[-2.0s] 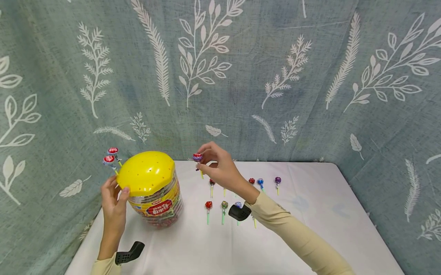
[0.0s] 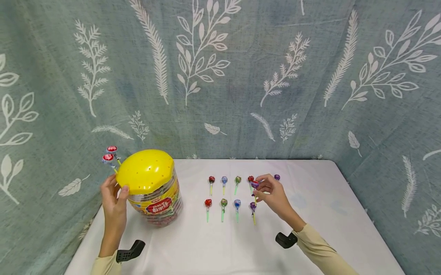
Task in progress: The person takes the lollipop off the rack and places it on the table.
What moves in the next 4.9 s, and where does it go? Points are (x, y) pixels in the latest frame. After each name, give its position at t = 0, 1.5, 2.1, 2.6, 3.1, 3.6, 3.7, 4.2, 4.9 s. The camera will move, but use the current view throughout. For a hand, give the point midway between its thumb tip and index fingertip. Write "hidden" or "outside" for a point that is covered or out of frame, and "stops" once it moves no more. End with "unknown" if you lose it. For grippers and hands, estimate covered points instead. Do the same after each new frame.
purple lollipop with yellow stick: (255, 186) (266, 206) stops
right hand: (246, 187) (259, 198) (240, 182) (220, 173) (204, 164) (186, 158) (183, 156) (165, 151) (129, 147)

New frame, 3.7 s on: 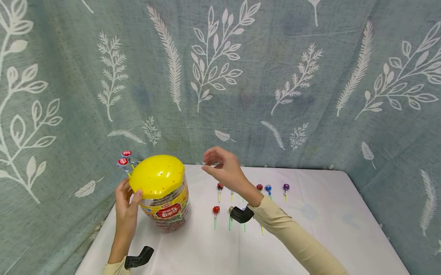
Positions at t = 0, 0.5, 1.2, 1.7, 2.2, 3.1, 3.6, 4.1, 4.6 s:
blue lollipop with red top: (127, 155) (127, 155) (127, 155) (127, 155) (126, 156) (126, 146) (137, 144) (148, 144) (164, 145)
right hand: (195, 162) (177, 156) (144, 151) (127, 152) (118, 157) (119, 148) (129, 146) (141, 146) (157, 147)

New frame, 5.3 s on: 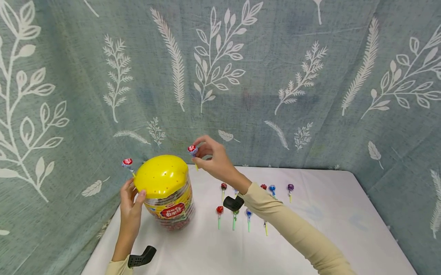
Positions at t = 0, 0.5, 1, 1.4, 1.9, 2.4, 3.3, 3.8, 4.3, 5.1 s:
blue lollipop with red top: (193, 151) (208, 156) (222, 162) (235, 165) (249, 171) (264, 180) (282, 196) (287, 203) (293, 212) (296, 218)
right hand: (185, 153) (200, 158) (213, 163) (225, 166) (240, 172) (254, 180) (271, 197) (277, 204) (284, 211) (288, 217)

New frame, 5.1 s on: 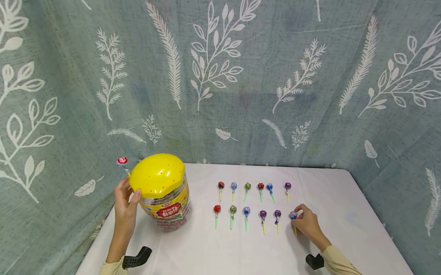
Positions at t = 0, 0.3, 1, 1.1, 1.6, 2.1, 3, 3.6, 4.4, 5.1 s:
blue lollipop with red top: (123, 163) (123, 163) (123, 163) (123, 163) (123, 163) (123, 163) (123, 163) (122, 164) (122, 155) (154, 148)
right hand: (285, 216) (284, 209) (258, 186) (253, 184) (227, 174) (197, 166) (145, 160) (116, 164) (117, 156) (147, 149)

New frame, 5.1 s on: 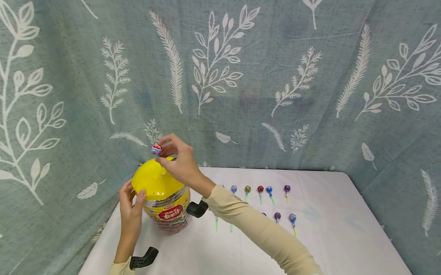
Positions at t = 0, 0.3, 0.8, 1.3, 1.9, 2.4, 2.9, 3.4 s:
blue lollipop with red top: (156, 150) (174, 152) (198, 154) (216, 159) (233, 165) (252, 169) (271, 174) (287, 182)
right hand: (150, 151) (167, 152) (191, 156) (209, 161) (226, 167) (244, 170) (263, 175) (278, 182)

